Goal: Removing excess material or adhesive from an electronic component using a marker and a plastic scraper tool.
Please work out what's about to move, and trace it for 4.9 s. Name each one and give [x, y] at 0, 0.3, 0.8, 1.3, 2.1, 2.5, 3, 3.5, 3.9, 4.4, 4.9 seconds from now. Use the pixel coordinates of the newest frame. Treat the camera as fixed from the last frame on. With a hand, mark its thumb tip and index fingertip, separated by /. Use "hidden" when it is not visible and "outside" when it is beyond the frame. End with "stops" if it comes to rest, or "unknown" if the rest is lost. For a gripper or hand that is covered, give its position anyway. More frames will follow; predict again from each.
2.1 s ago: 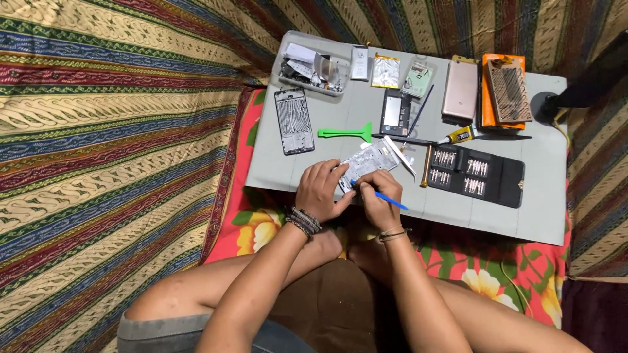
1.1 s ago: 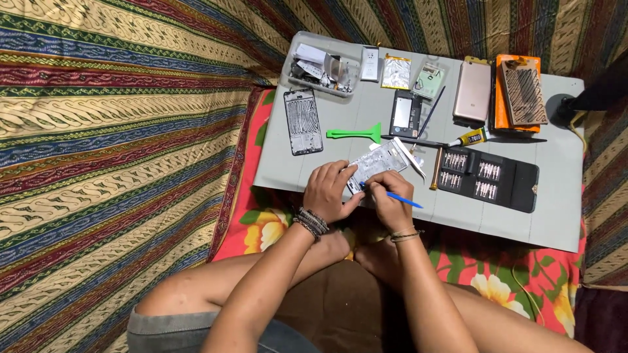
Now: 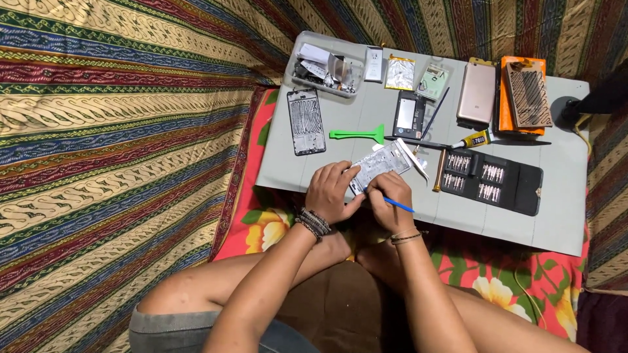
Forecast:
blue plastic pry tool: [388, 200] [400, 195] [398, 194] [393, 198] [395, 197] [387, 201] stops

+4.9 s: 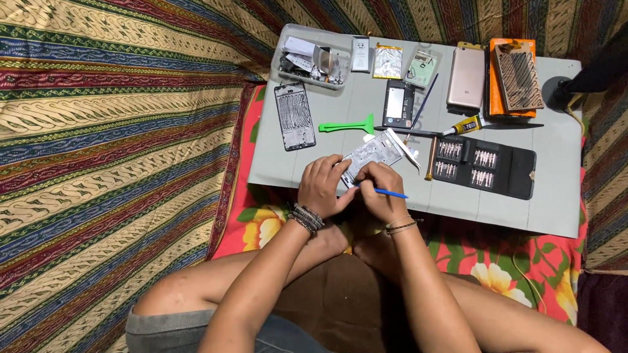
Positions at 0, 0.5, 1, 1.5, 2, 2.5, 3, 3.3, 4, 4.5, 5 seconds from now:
blue plastic pry tool: [380, 191] [381, 191] [385, 189] [385, 188] [383, 190] [382, 190] [418, 193] [420, 189] [424, 187] [428, 189] [455, 189]
silver phone frame with white edges: [371, 157] [371, 157] [372, 157] [372, 158] [370, 158] [371, 160] [369, 164] [372, 157] [393, 145] [360, 143] [382, 168]
left hand: [355, 187]/[349, 161] [355, 187]/[349, 161] [355, 187]/[349, 161] [356, 187]/[349, 160] [356, 186]/[348, 161] [351, 189]/[347, 158] [355, 193]/[341, 167] [361, 186]/[343, 161] [376, 180]/[351, 149] [360, 169]/[358, 163] [384, 207]/[380, 209]
right hand: [367, 180]/[360, 180] [366, 177]/[361, 175] [364, 177]/[361, 171] [365, 176]/[361, 171] [366, 178]/[360, 175] [358, 177]/[359, 171] [400, 163]/[393, 165] [403, 164]/[395, 168] [390, 166]/[386, 172] [396, 169]/[386, 171] [421, 161]/[413, 168]

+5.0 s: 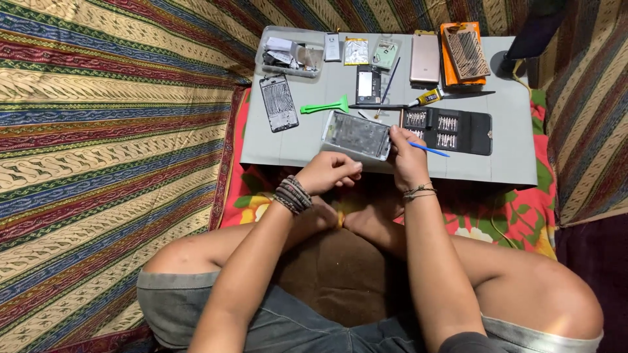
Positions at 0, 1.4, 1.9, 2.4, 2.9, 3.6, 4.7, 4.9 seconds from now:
blue plastic pry tool: [422, 147] [360, 169] [358, 164] [354, 162] stops
silver phone frame with white edges: [358, 136] [328, 153] stops
left hand: [361, 166]/[359, 172] [343, 165]/[335, 139] stops
right hand: [390, 126]/[384, 133] [351, 159]/[347, 153] [349, 151]/[349, 153] [347, 147]/[346, 149] stops

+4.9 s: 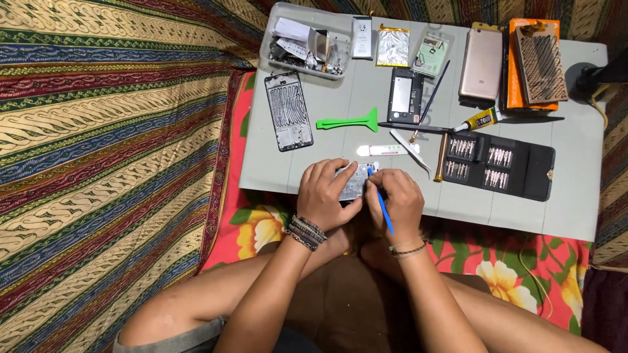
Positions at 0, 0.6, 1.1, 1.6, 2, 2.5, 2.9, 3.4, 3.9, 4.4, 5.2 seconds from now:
blue plastic pry tool: [382, 200] [377, 195] [382, 199] [383, 199] [384, 199] [381, 192] [386, 188] [400, 180] [405, 174] [405, 173] [415, 175]
left hand: [365, 197]/[355, 167] [362, 196]/[356, 166] [365, 196]/[356, 163] [364, 195]/[356, 162] [364, 196]/[356, 163] [363, 195]/[357, 163] [366, 194]/[357, 163] [365, 194]/[357, 162] [365, 194]/[357, 163] [366, 193]/[357, 163] [369, 183]/[367, 177]
right hand: [372, 181]/[371, 185] [368, 176]/[369, 178] [371, 180]/[371, 182] [370, 180]/[370, 182] [370, 178]/[370, 180] [371, 172]/[371, 173] [372, 172]/[373, 172] [376, 167]/[377, 167] [380, 164]/[378, 162] [377, 165]/[376, 161] [382, 169]/[384, 168]

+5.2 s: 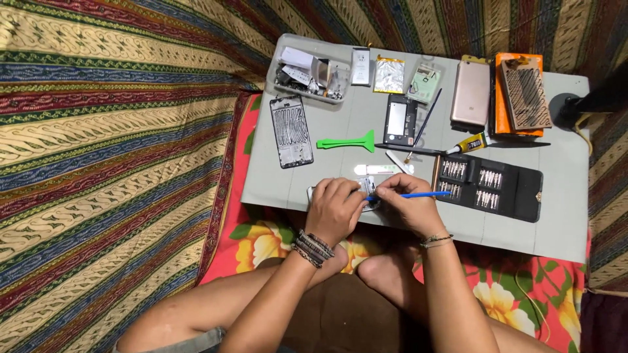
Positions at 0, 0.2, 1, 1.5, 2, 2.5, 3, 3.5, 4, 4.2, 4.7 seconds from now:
blue plastic pry tool: [409, 195] [408, 195] [412, 197] [404, 196] [404, 196] [388, 222] [379, 237] [367, 204] [385, 218] [386, 206] [369, 229]
silver phone frame with white edges: [341, 197] [342, 198] [344, 200] [344, 200] [342, 199] [341, 199] [346, 204] [353, 200] [365, 197] [367, 192] [375, 190]
left hand: [365, 201]/[363, 196] [361, 196]/[355, 197] [331, 171]/[325, 174] [333, 99]/[317, 75] [341, 221]/[339, 181] [342, 219]/[338, 185] [346, 228]/[339, 194] [363, 251]/[368, 236] [341, 210]/[344, 197] [352, 216]/[354, 194] [353, 208]/[352, 178]
right hand: [378, 189]/[380, 188] [381, 184]/[382, 186] [389, 177]/[385, 182] [385, 177]/[381, 180] [387, 177]/[382, 180] [382, 215]/[381, 195] [368, 228]/[366, 208] [358, 200]/[348, 185] [374, 211]/[369, 196] [374, 200]/[371, 184] [358, 222]/[354, 208]

